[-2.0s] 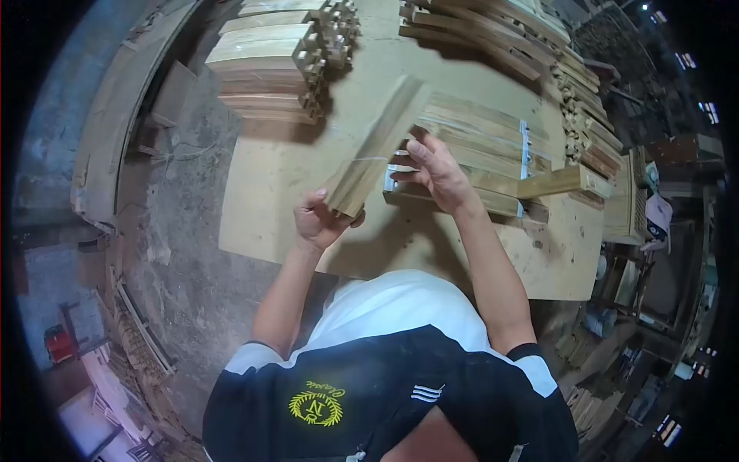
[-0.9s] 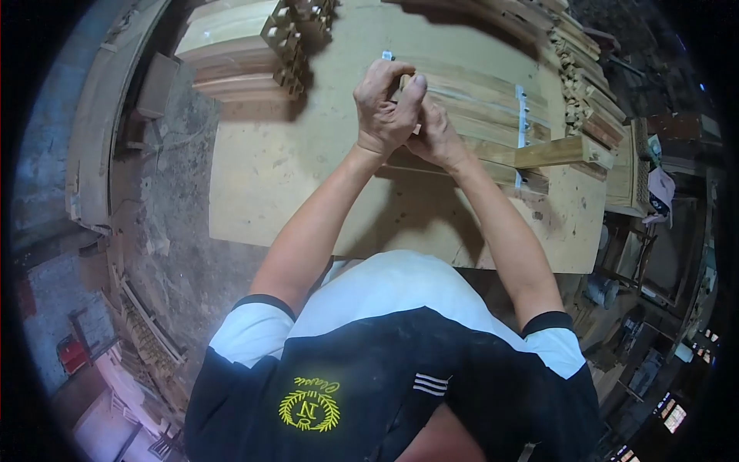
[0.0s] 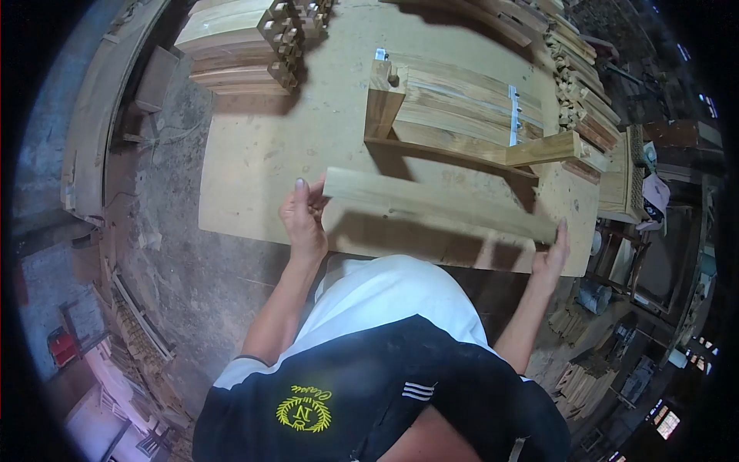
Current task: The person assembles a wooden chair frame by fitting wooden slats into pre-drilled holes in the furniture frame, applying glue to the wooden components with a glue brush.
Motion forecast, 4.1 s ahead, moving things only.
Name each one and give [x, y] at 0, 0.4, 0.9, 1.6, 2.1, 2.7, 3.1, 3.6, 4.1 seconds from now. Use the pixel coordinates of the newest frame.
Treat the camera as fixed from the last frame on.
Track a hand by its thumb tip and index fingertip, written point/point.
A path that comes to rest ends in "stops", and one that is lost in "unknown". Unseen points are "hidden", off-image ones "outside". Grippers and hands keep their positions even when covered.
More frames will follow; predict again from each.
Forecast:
thick wooden crosspiece with tenons: [383, 102] [383, 102] [383, 102] [383, 102] [383, 102] [408, 109] outside hidden hidden
pair of short wooden slats: [554, 149] [554, 149] [554, 149] [554, 149] [554, 149] [605, 185] outside hidden hidden
long curved wooden rail: [439, 208] [529, 117] [513, 101] [520, 108] [527, 111] [580, 220] outside outside hidden
long curved wooden rail: [450, 147] [450, 147] [450, 147] [450, 147] [450, 147] [528, 138] outside outside hidden
left hand: [302, 180]/[328, 180] [388, 56]/[390, 45] [380, 51]/[392, 31] [383, 62]/[390, 38] [551, 126]/[502, 81] [529, 233]/[542, 188] outside [507, 89]/[488, 72] [501, 145]/[483, 129]
right hand: [565, 223]/[560, 218] [646, 193]/[645, 189] [636, 160]/[636, 160] [619, 148]/[615, 144] [618, 147]/[611, 142] [646, 268]/[650, 230] [612, 170]/[614, 160] [594, 161]/[589, 170] [590, 141]/[584, 161]

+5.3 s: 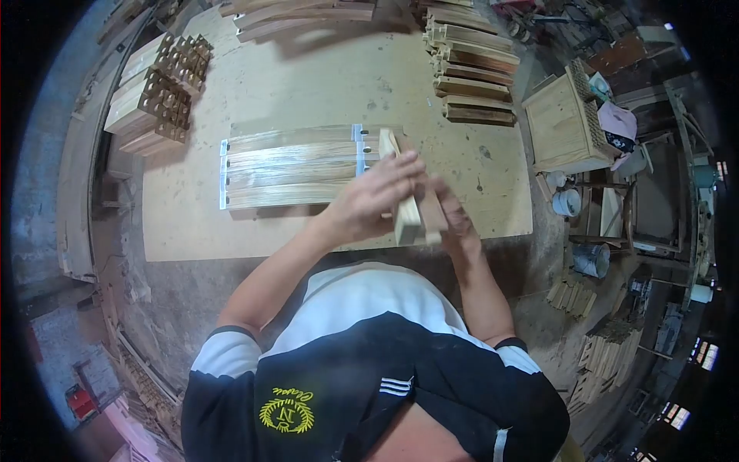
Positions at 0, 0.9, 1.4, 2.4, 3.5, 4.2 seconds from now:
pair of short wooden slats: [410, 194] [376, 141] [356, 163] [369, 172] [325, 186] [325, 186]
thick wooden crosspiece with tenons: hidden hidden hidden hidden [142, 169] [135, 201]
left hand: [408, 215]/[420, 180] [398, 118]/[383, 124] [386, 163]/[361, 158] [395, 179]/[377, 162] [172, 273]/[171, 268] [150, 220]/[119, 207]
right hand: [433, 178]/[408, 186] [378, 176]/[378, 157] [378, 191]/[373, 171] [383, 203]/[380, 189] [153, 151]/[153, 127] [154, 185]/[163, 197]

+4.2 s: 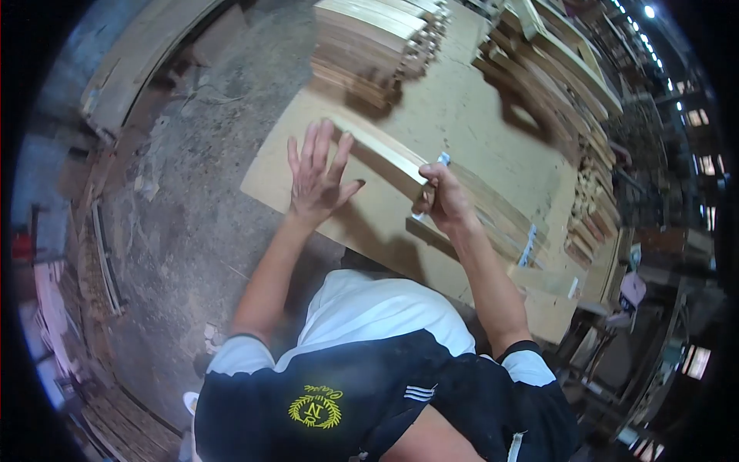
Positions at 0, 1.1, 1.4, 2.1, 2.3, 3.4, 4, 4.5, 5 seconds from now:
pair of short wooden slats: [545, 283] [545, 283] [545, 283] [545, 283] [545, 283] [545, 283] [545, 283] [545, 283] [591, 216]
thick wooden crosspiece with tenons: [379, 150] [472, 182] [458, 210] [441, 214] [441, 214] [441, 214] [441, 214] hidden hidden
long curved wooden rail: [456, 243] [456, 243] [460, 244] [469, 248] [467, 247] [542, 246] [546, 258] [530, 244] [553, 314]
long curved wooden rail: [492, 248] [492, 248] [492, 248] [492, 248] [492, 248] [492, 248] [492, 248] [492, 248] [550, 182]
left hand: [355, 178]/[348, 134] [475, 185]/[476, 173] [461, 217]/[457, 197] [425, 183]/[420, 193] [421, 177]/[418, 194] [480, 184]/[480, 181] [480, 199]/[489, 179] [655, 282]/[660, 231] [517, 319]/[518, 283]
right hand: [425, 162]/[418, 180] [473, 196]/[492, 171] [457, 227]/[480, 197] [546, 296]/[544, 293] [544, 286]/[544, 278] [618, 309]/[615, 298] [606, 300]/[604, 293] [608, 297]/[607, 290] [594, 334]/[588, 316]

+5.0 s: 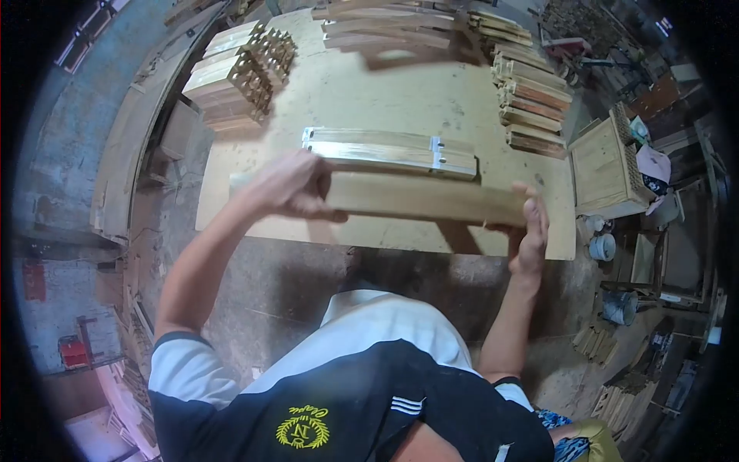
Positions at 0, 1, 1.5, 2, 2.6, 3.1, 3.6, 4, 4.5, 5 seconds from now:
pair of short wooden slats: [447, 89] outside outside outside outside outside outside outside hidden hidden
long curved wooden rail: [398, 196] outside outside stops
long curved wooden rail: [320, 44] outside outside outside outside outside outside outside hidden hidden
pair of short wooden slats: [536, 143] [536, 143] [536, 143] [535, 147] [502, 204] [463, 119] [442, 118] [441, 126] [440, 134] [440, 134]
left hand: [333, 219]/[328, 185] outside [419, 130]/[423, 89] [419, 173]/[412, 129] [480, 210]/[478, 197] [482, 86]/[471, 90] [465, 101]/[454, 105] [457, 117]/[441, 117] [380, 155]/[360, 120] [231, 207]/[232, 205]
right hand: [532, 201]/[517, 185] [508, 203]/[509, 198] [528, 137]/[529, 148] [531, 150]/[526, 147] [526, 205]/[535, 196] [465, 147]/[465, 138] [444, 148]/[444, 127] [443, 150]/[441, 131] [418, 168]/[427, 165] [241, 123]/[243, 104]

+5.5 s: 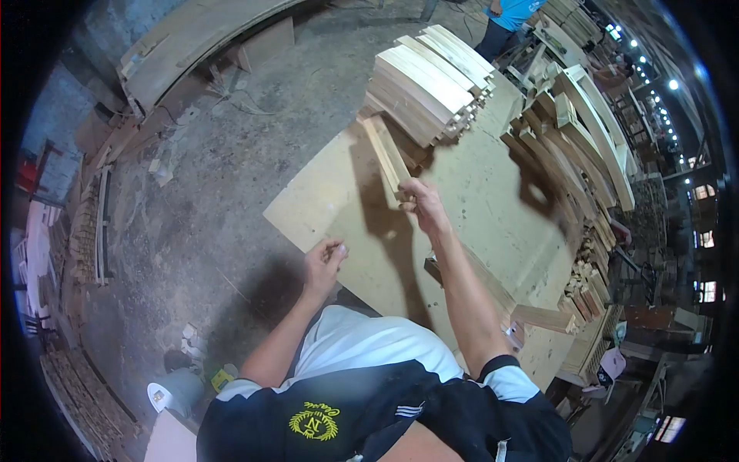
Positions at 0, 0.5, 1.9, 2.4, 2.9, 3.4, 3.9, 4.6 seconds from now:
thick wooden crosspiece with tenons: [387, 156] [461, 219] [494, 201] [513, 236] [496, 226] [489, 235] [474, 240] [474, 240]
long curved wooden rail: [465, 293] [465, 293] [465, 293] [465, 293] [465, 293] [465, 293] [465, 293] [462, 309]
left hand: [343, 249]/[341, 241] [447, 237]/[456, 211] [498, 195]/[498, 173] [430, 199]/[429, 195] [480, 207]/[485, 221] [474, 214]/[480, 221] [420, 202]/[424, 213] [400, 239]/[414, 247]
right hand: [404, 184]/[402, 188] [519, 262]/[484, 265] [478, 244]/[505, 228] [513, 239]/[519, 231] [479, 240]/[499, 218] [478, 245]/[497, 225] [504, 312]/[521, 307] [534, 358]/[532, 352]

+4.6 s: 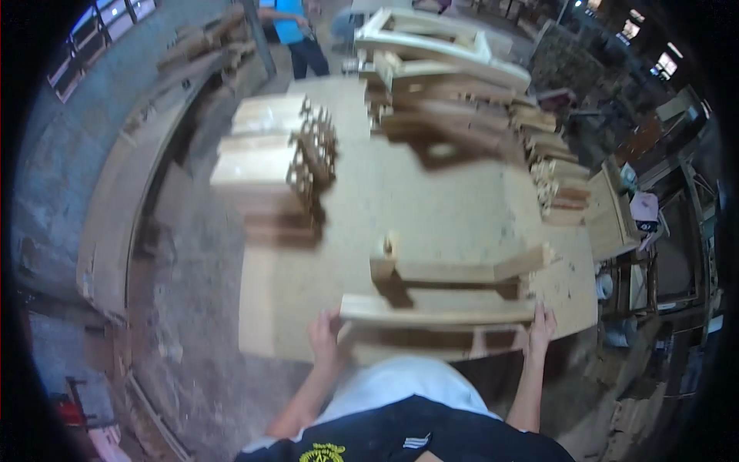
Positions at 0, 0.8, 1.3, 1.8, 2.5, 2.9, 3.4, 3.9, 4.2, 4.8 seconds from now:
pair of short wooden slats: [523, 263] [523, 263] [523, 263] [523, 263] [537, 264] [522, 266] [526, 265] [534, 268] stops
long curved wooden rail: [439, 312] [490, 248] [501, 243] [504, 242] [495, 235] [485, 233] [489, 225] [503, 243] stops
long curved wooden rail: [448, 273] [448, 273] [448, 273] [448, 273] [468, 280] [465, 284] [466, 282] [469, 282] [474, 281] [455, 282]
left hand: [321, 311]/[342, 306] [375, 228]/[374, 218] [384, 225]/[386, 208] [460, 239]/[438, 205] [534, 253]/[525, 242] [528, 265]/[517, 245] [521, 259]/[518, 242] [571, 248]/[577, 218] [568, 235]/[573, 211] [517, 239]/[455, 234]
right hand: [541, 303]/[537, 297] [606, 244]/[609, 240] [593, 236]/[592, 230] [591, 238]/[589, 234] [522, 263]/[537, 245] [517, 259]/[531, 240] [516, 255]/[522, 239] [523, 268]/[535, 248] [524, 268]/[536, 247] [521, 265]/[539, 241]

